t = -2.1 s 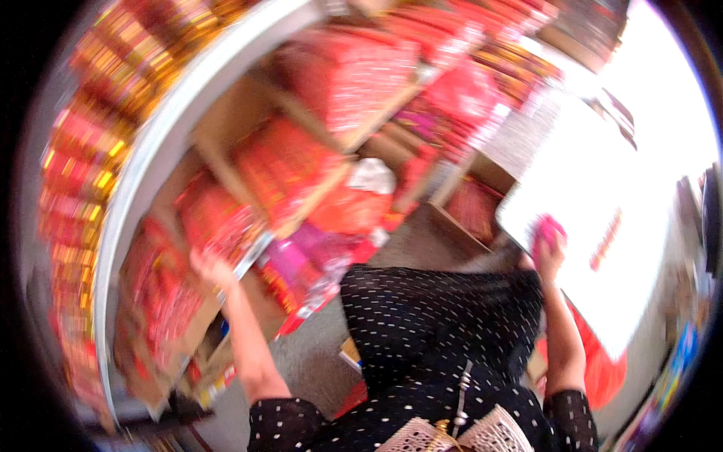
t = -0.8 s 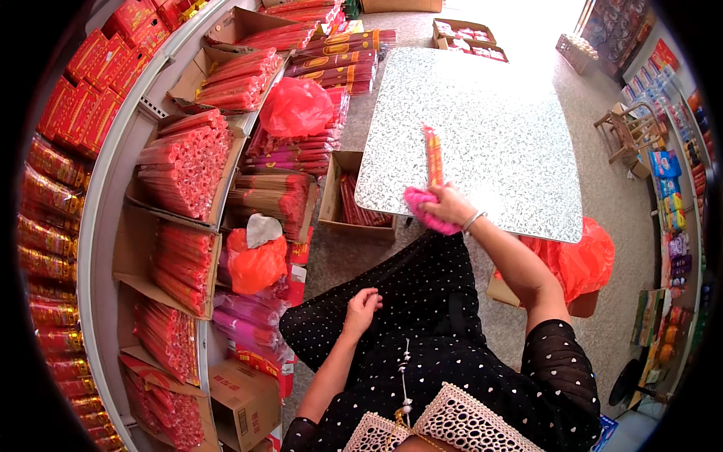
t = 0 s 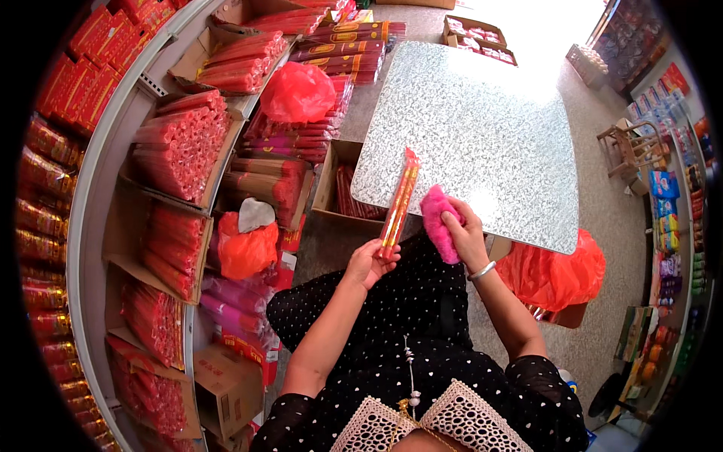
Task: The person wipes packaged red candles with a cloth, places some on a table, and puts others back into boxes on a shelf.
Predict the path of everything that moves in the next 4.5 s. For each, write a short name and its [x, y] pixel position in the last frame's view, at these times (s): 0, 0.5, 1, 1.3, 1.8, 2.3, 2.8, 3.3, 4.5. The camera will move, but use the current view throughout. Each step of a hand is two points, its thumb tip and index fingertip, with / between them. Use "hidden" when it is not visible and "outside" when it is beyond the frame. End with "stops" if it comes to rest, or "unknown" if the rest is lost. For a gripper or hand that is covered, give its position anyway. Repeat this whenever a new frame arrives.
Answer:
pink cloth: [438, 221] [367, 267] [384, 245] [397, 220] [376, 268] [386, 228] [423, 186] [393, 238] [393, 199]
packet of red candles with gold lettering: [400, 205] [394, 219] [396, 206] [394, 193] [393, 221] [392, 234] [394, 233] [390, 228] [382, 227]
left hand: [378, 240]/[390, 240] [357, 270]/[374, 267] [374, 245]/[384, 243] [389, 232]/[396, 231] [373, 254]/[386, 247] [368, 262]/[377, 256] [376, 261]/[381, 252] [369, 254]/[387, 253] [367, 250]/[383, 251]
right hand: [442, 217]/[442, 204] [376, 279]/[369, 261] [385, 249]/[381, 230] [396, 223]/[394, 208] [385, 272]/[376, 255] [393, 236]/[384, 218] [424, 186]/[425, 173] [402, 245]/[393, 223] [399, 210]/[390, 196]

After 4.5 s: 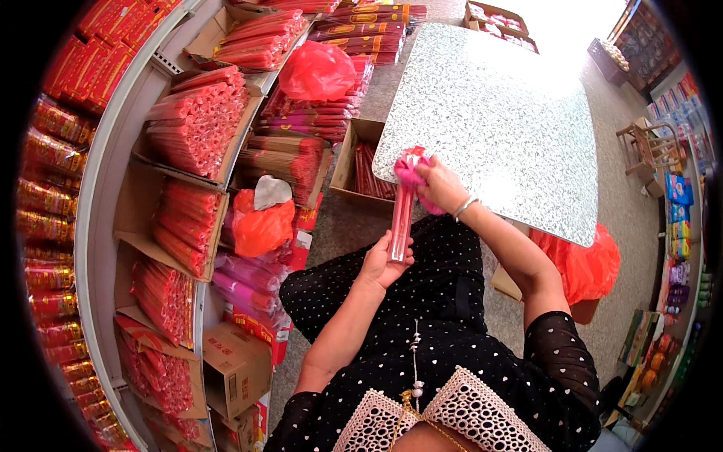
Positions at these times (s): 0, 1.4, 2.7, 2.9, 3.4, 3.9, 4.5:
pink cloth: [416, 179] [367, 235] [377, 222] [385, 198] [337, 310] [344, 328] [332, 300]
packet of red candles with gold lettering: [403, 207] [343, 227] [349, 236] [351, 234] [323, 228] [314, 230] [326, 226]
left hand: [387, 229]/[403, 231] [314, 295]/[342, 274] [315, 298]/[346, 281] [318, 294]/[347, 277] [303, 283]/[321, 265] [298, 279]/[320, 265] [303, 278]/[320, 258]
right hand: [422, 190]/[413, 175] [379, 247]/[352, 209] [386, 228]/[358, 207] [392, 202]/[369, 177] [360, 323]/[333, 308] [369, 339]/[345, 328] [357, 311]/[331, 297]

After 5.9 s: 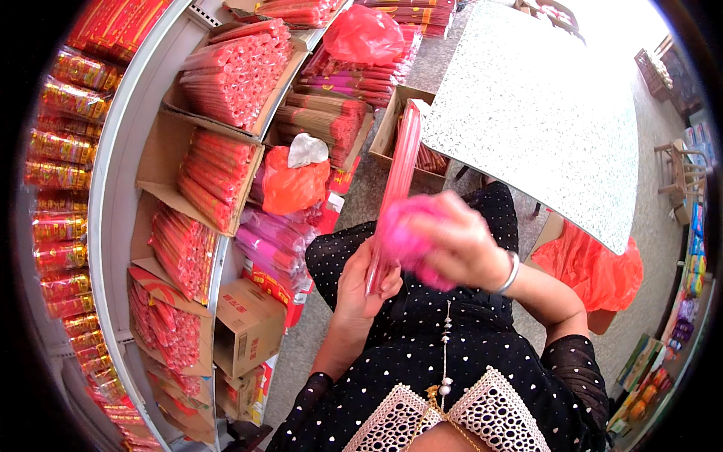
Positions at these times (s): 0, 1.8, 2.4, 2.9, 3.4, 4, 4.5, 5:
pink cloth: [412, 237] [425, 146] [367, 255] [405, 190] [418, 162] [406, 163] [378, 262] [469, 123]
packet of red candles with gold lettering: [396, 198] [405, 211] [383, 199] [389, 208] [388, 203] [401, 211] [389, 205] [400, 229]
left hand: [359, 248]/[386, 238] [364, 258]/[384, 233] [333, 243]/[364, 222] [344, 254]/[376, 230] [378, 272]/[370, 228] [393, 283]/[389, 244] [374, 271]/[380, 240] [377, 295]/[396, 264]
right hand: [423, 244]/[410, 220] [434, 155]/[427, 124] [393, 271]/[368, 250] [418, 202]/[406, 169] [426, 181]/[415, 146] [415, 179]/[406, 147] [403, 270]/[379, 246] [469, 119]/[466, 98]

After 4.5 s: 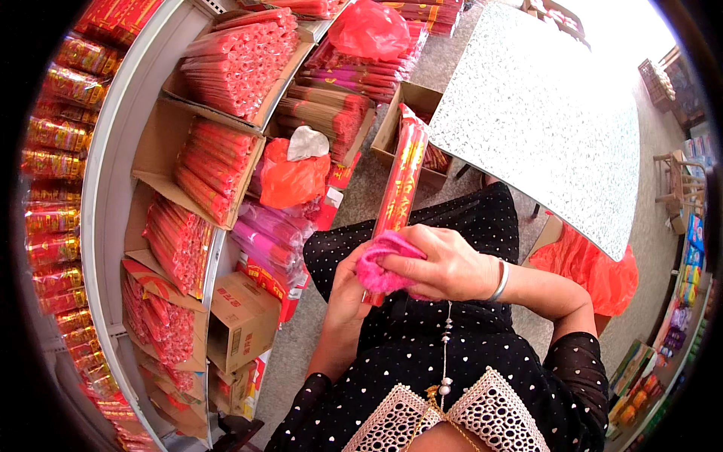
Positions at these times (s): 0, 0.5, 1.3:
pink cloth: [386, 262] [480, 124] [486, 137]
packet of red candles with gold lettering: [396, 203] [407, 228] [180, 265]
left hand: [380, 271]/[386, 239] [382, 296]/[401, 264] [195, 285]/[188, 278]
right hand: [411, 271]/[389, 246] [480, 120]/[477, 98] [488, 131]/[490, 118]

